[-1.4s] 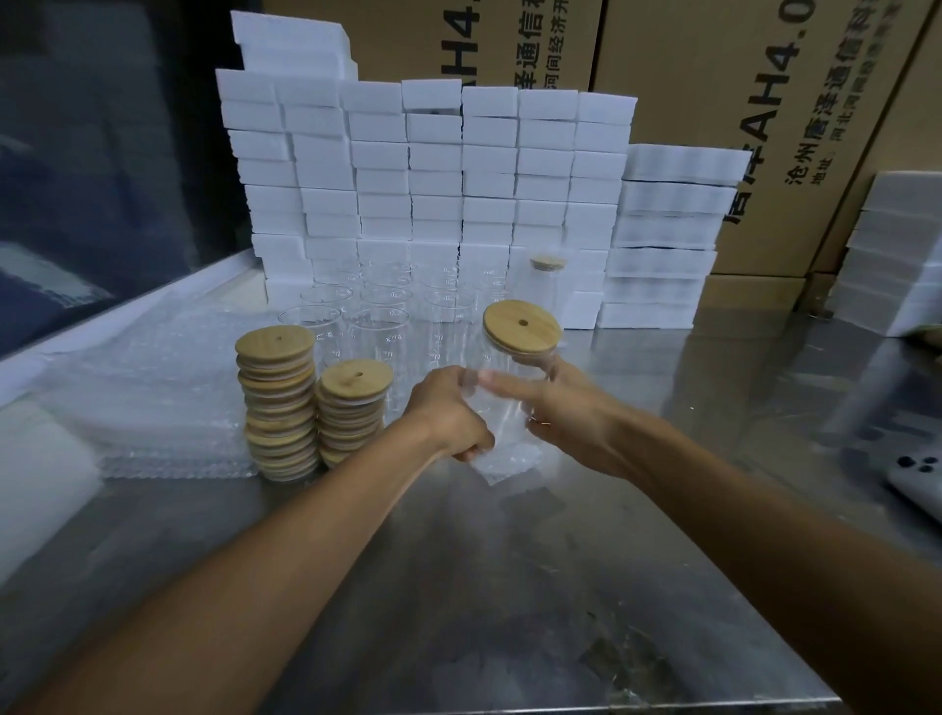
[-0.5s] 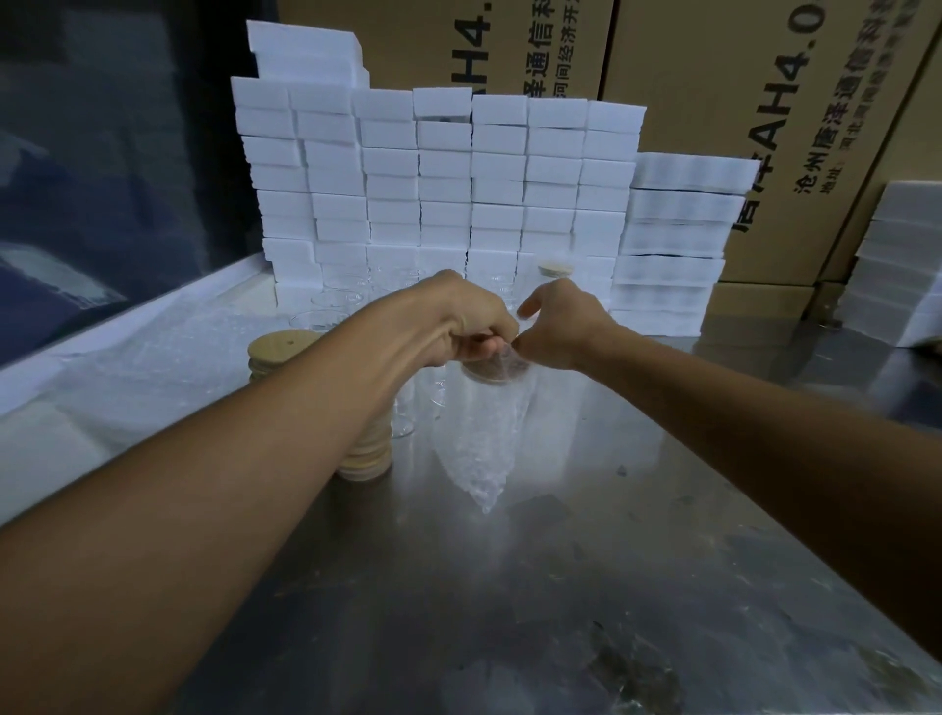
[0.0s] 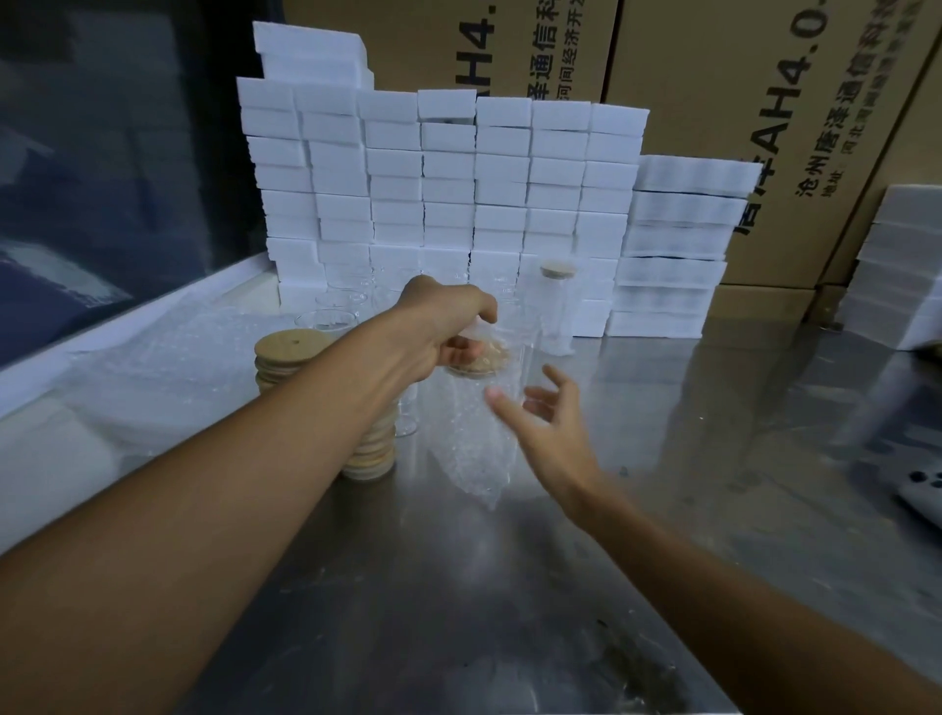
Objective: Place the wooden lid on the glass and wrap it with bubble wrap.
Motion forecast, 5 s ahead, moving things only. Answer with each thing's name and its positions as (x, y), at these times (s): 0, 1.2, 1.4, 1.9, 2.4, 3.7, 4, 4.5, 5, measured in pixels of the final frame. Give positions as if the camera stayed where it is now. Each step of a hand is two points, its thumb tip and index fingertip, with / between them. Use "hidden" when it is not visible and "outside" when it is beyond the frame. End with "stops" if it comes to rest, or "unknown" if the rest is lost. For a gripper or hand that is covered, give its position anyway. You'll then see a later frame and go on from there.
clear glass with wooden lid: (474, 413) (570, 402) (587, 389) (633, 356) (606, 319) (588, 308) stops
bubble wrap bag: (474, 431) (570, 392) (587, 383) (634, 353) (606, 317) (589, 312) stops
left hand: (494, 317)/(471, 311) (600, 398)/(541, 374) (537, 406)/(515, 396) (526, 449)/(518, 432) (530, 467)/(520, 459) (531, 464)/(521, 454) (532, 453)/(518, 432) (513, 441)/(498, 424) (486, 424)/(485, 437)
right hand: (486, 386)/(537, 359) (528, 460)/(562, 426) (544, 444)/(579, 416) (587, 393)/(633, 372) (581, 344)/(622, 333) (576, 340)/(582, 346) (553, 353)/(551, 363) (506, 360)/(553, 344) (418, 332)/(400, 299)

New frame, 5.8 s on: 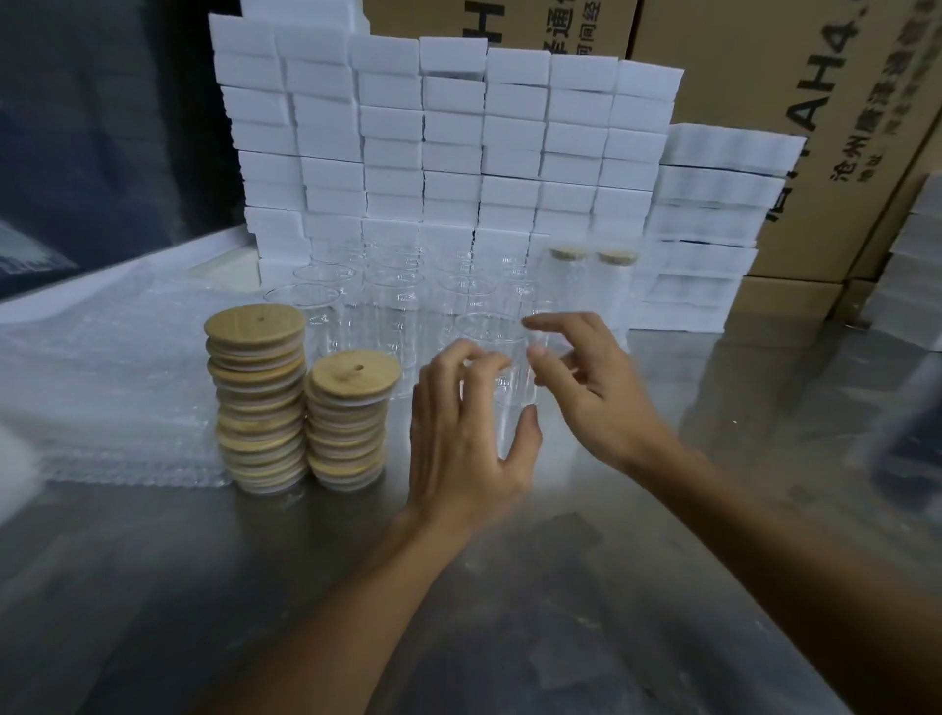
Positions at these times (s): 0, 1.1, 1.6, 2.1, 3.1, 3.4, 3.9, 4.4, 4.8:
clear glass: (490, 376) hidden hidden (495, 389) (543, 410) (551, 416) (543, 398) (549, 407) (513, 371)
round wooden lid: (355, 373) (355, 373) (355, 372) (511, 320) (581, 331) (590, 335) (590, 340) (583, 323) (529, 298)
right hand: (527, 342)/(517, 326) (433, 377)/(438, 354) (348, 395)/(369, 365) (506, 346)/(527, 324) (591, 323)/(560, 317) (589, 326)/(569, 324) (580, 330)/(580, 328) (590, 322)/(555, 314) (490, 375)/(531, 315)

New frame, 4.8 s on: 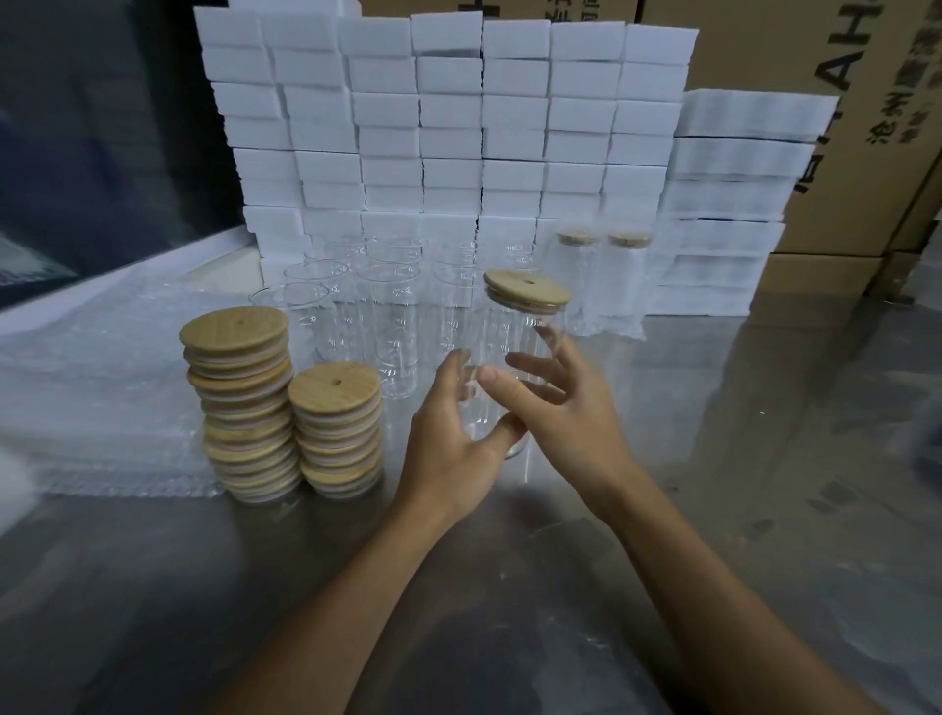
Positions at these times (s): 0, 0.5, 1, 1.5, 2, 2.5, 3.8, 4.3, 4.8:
clear glass: (511, 369) (499, 381) (497, 386) (495, 388) (498, 386) (515, 367) (515, 367) (515, 367) (662, 315)
round wooden lid: (527, 289) (503, 315) (503, 313) (504, 314) (505, 313) (512, 303) (512, 303) (512, 303) (703, 257)
bubble wrap bag: hidden hidden hidden (115, 337) (131, 332) (374, 172) (499, 501) (500, 476) (512, 463)
left hand: (531, 409)/(471, 344) (506, 421)/(437, 330) (443, 204)/(444, 220) (237, 317)/(211, 316) (219, 293)/(187, 298) (374, 198)/(364, 205) (485, 391)/(494, 408) (480, 378)/(470, 395) (502, 352)/(487, 378)
right hand: (485, 375)/(532, 307) (480, 405)/(521, 344) (488, 415)/(515, 362) (486, 417)/(516, 363) (488, 413)/(518, 362) (580, 326)/(564, 325) (501, 402)/(542, 326) (522, 396)/(534, 352) (601, 332)/(601, 326)

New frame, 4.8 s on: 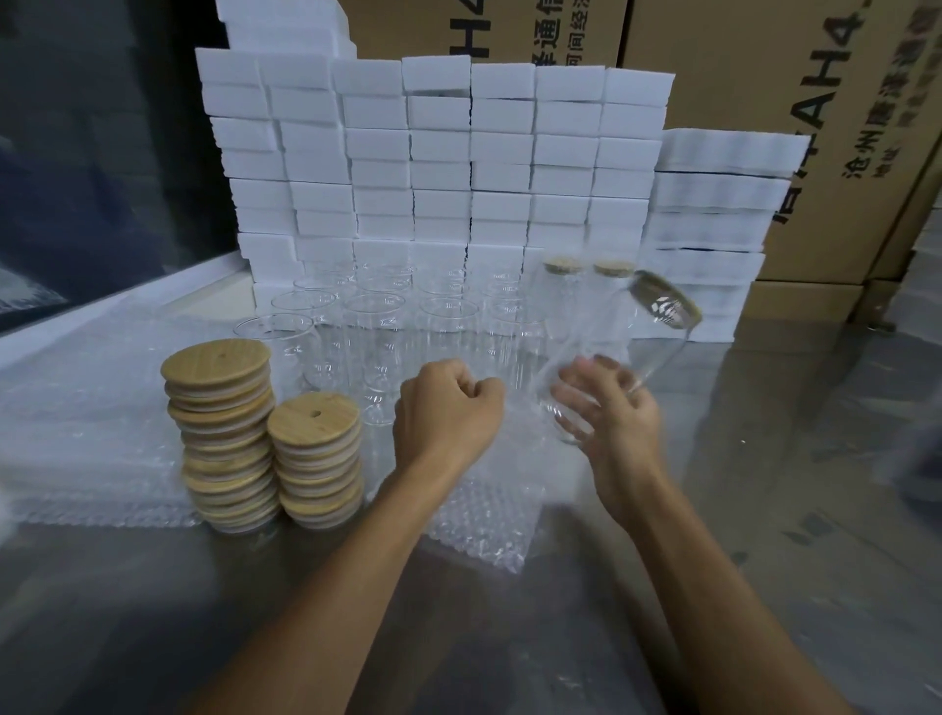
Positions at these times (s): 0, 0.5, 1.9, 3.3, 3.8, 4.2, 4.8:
clear glass: (615, 361) (561, 347) (564, 358) (487, 433) (463, 440) (456, 438) (444, 442)
round wooden lid: (665, 299) (625, 255) (640, 278) (501, 365) (499, 358) (485, 355) (464, 349)
bubble wrap bag: (489, 494) (446, 476) (516, 475) (496, 480) (472, 459) (466, 443) (460, 442)
left hand: (481, 383)/(466, 409) (510, 415)/(506, 406) (499, 457)/(487, 371) (498, 453)/(493, 393) (492, 376)/(483, 317) (467, 343)/(472, 293) (418, 293)/(439, 347)
right hand: (575, 366)/(579, 357) (629, 290)/(514, 315) (539, 368)/(531, 346) (524, 352)/(515, 367) (483, 347)/(479, 323) (482, 341)/(502, 312) (535, 383)/(503, 387)

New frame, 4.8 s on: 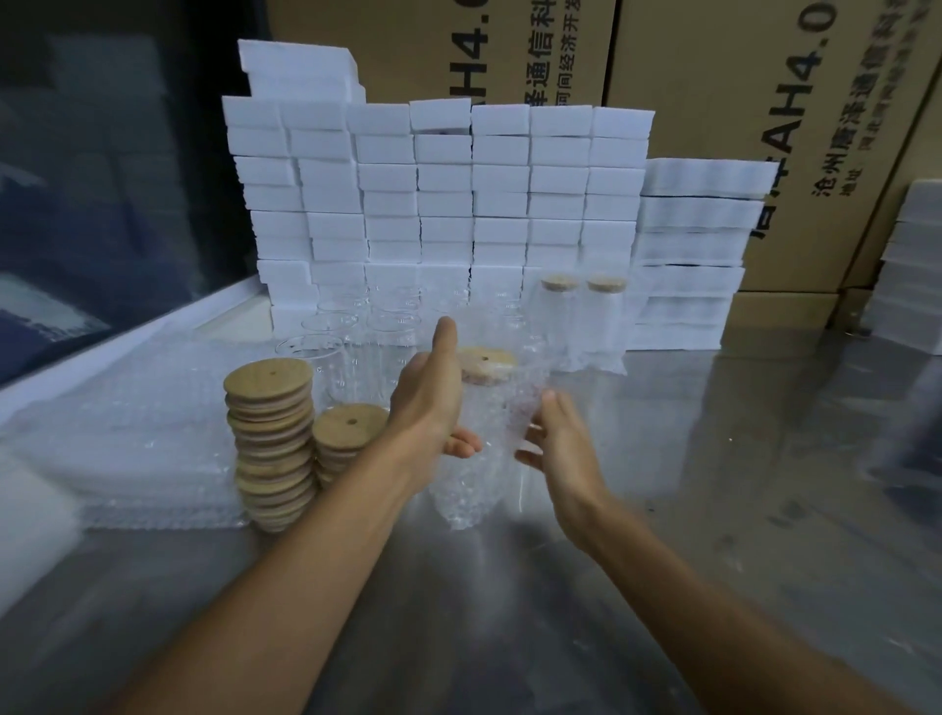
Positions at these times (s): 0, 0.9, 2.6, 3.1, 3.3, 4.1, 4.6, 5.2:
clear glass: (480, 435) (504, 442) (661, 356) (655, 330) stops
round wooden lid: (484, 361) (511, 376) (667, 310) (662, 290) stops
bubble wrap bag: (480, 442) (502, 454) (661, 350) (655, 328) stops
left hand: (441, 314)/(459, 360) (552, 402)/(477, 362) (565, 488)/(560, 453) unknown
right hand: (542, 389)/(514, 394) (538, 311)/(513, 342) (627, 380)/(666, 371) (628, 347)/(672, 344) (625, 341)/(667, 342) (603, 382)/(621, 380) (580, 370)/(587, 361) (364, 359)/(318, 337)

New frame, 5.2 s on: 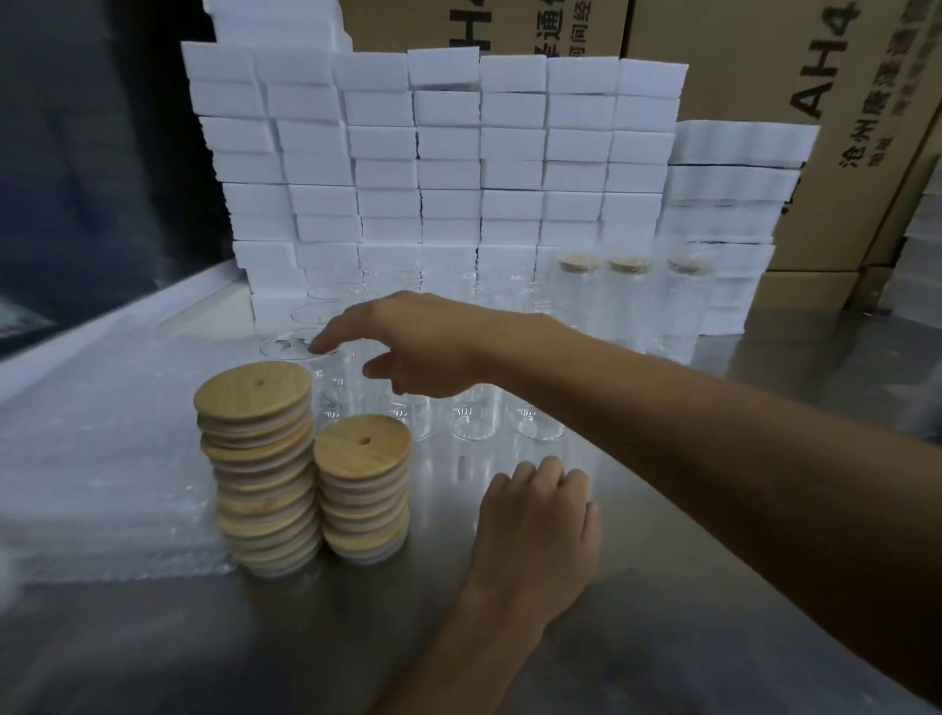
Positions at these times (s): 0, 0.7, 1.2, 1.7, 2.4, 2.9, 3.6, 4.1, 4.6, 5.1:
clear glass: (316, 380) (414, 397) (501, 423) (558, 441) (560, 438) (579, 465) (645, 499) (645, 499) (645, 499) (573, 450)
round wooden lid: (362, 444) (362, 444) (362, 444) (362, 444) (362, 444) (362, 444) (364, 447) (501, 423) (666, 394) (657, 379)
left hand: (591, 504)/(576, 508) (611, 501)/(594, 515) (629, 480)/(603, 503) (591, 457)/(503, 387) (568, 514)/(478, 396) (478, 431)/(457, 390) (404, 505)/(447, 444) (534, 394)/(594, 373) (642, 377)/(606, 336) (599, 480)/(522, 402)
right hand: (372, 359)/(314, 332) (470, 374)/(447, 382) (551, 389)/(540, 393) (559, 375)/(564, 393) (516, 497)/(526, 417) (529, 504)/(532, 416) (565, 448)/(548, 400) (656, 400)/(638, 364) (670, 374)/(674, 381) (636, 377)/(649, 342)

